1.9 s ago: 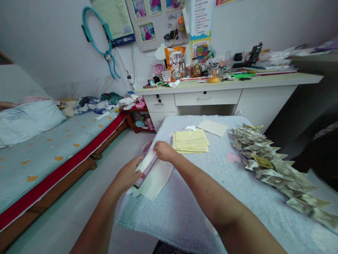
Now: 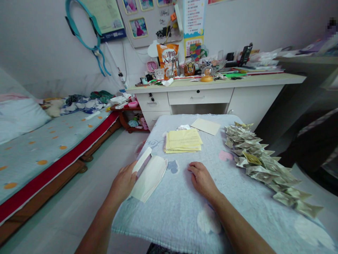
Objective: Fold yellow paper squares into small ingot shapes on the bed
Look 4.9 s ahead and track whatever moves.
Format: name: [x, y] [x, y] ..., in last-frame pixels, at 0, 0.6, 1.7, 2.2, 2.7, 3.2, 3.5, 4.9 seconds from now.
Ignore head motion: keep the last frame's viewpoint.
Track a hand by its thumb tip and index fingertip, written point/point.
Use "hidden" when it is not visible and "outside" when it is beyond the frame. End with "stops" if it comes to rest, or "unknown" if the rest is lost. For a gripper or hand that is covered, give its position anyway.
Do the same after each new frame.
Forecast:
left hand: [136, 172]/[140, 162] [136, 173]/[140, 163] [134, 169]/[138, 160] [136, 168]/[139, 158] [138, 171]/[142, 164] [147, 180]/[153, 176] [148, 180]/[153, 177] [185, 162]/[188, 164]
right hand: [194, 175]/[186, 170] [194, 175]/[187, 170] [194, 174]/[187, 170] [194, 174]/[187, 170] [194, 174]/[187, 170] [194, 175]/[187, 171] [194, 174]/[187, 170] [184, 147]/[184, 146]

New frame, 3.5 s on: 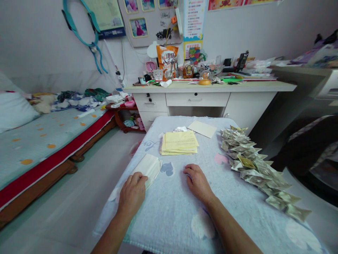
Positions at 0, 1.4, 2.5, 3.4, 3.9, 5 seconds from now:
yellow paper square: [180, 141] [178, 141] [189, 170] [189, 168] stops
left hand: [142, 183]/[148, 180] [180, 165]/[184, 166] [181, 167]/[184, 164] [183, 175]/[185, 173] [180, 173]/[183, 156] [178, 170]/[182, 165]
right hand: [190, 177]/[182, 173] [181, 149]/[180, 149] [201, 170]/[200, 168] [200, 176]/[198, 177] [199, 171]/[200, 176] [200, 169]/[202, 175]

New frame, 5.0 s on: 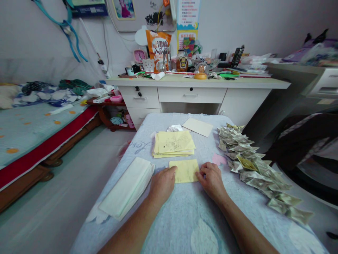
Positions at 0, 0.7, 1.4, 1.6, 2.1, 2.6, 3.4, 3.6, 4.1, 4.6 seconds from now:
left hand: [174, 174]/[177, 168] [173, 172]/[176, 167] [173, 172]/[175, 167] [172, 173]/[176, 167] [178, 175]/[184, 173] [176, 180]/[179, 167] [167, 183]/[178, 169] [167, 183]/[177, 169] [176, 186]/[174, 158] [177, 184]/[174, 155]
right hand: [197, 172]/[200, 178] [197, 171]/[200, 178] [197, 171]/[200, 177] [197, 172]/[200, 178] [196, 174]/[190, 174] [189, 178]/[189, 174] [195, 177]/[200, 158] [200, 177]/[203, 157] [192, 170]/[195, 153] [194, 170]/[195, 154]

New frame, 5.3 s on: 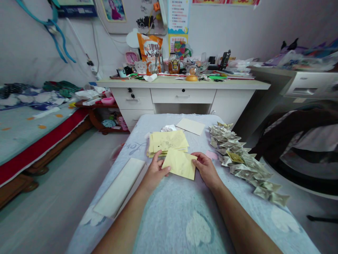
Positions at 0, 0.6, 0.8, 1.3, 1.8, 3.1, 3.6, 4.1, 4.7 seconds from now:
yellow paper square: [180, 164] [177, 167] [175, 170] [180, 172] stops
left hand: [172, 167]/[162, 151] [168, 163]/[164, 151] [170, 165]/[169, 155] [174, 172]/[177, 166] [169, 181]/[176, 180] [174, 181]/[175, 183] stops
right hand: [192, 160]/[191, 157] [180, 180]/[180, 161] [177, 194]/[173, 168] [185, 191]/[178, 187] [186, 188]/[183, 190] [187, 179]/[190, 183] stops

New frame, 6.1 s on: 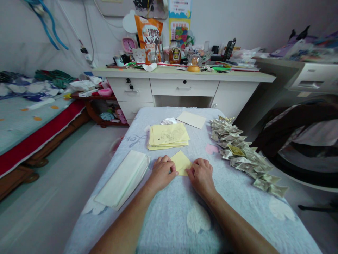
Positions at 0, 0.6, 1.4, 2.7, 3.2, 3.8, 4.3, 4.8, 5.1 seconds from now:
yellow paper square: [181, 164] [181, 163] [184, 165] [188, 155] [183, 157] [181, 172] [181, 175] stops
left hand: [177, 173]/[174, 173] [175, 172]/[175, 173] [172, 172]/[174, 171] [181, 165]/[167, 145] [178, 161]/[177, 158] [176, 166]/[178, 159] stops
right hand: [188, 169]/[191, 173] [181, 171]/[189, 165] [198, 174]/[197, 154] [191, 155]/[187, 151] [191, 157]/[190, 150] [188, 164]/[186, 160] [188, 164]/[185, 163] [188, 168]/[182, 168] [187, 171]/[180, 171]

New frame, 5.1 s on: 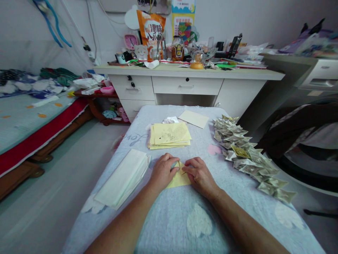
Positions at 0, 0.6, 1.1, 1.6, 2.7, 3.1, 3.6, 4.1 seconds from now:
right hand: [188, 172]/[181, 172] [188, 174]/[182, 174] [187, 174]/[182, 175] [187, 174]/[182, 175] [185, 174]/[181, 176] [186, 176]/[182, 177] [188, 179]/[182, 176] [203, 191]/[192, 185]

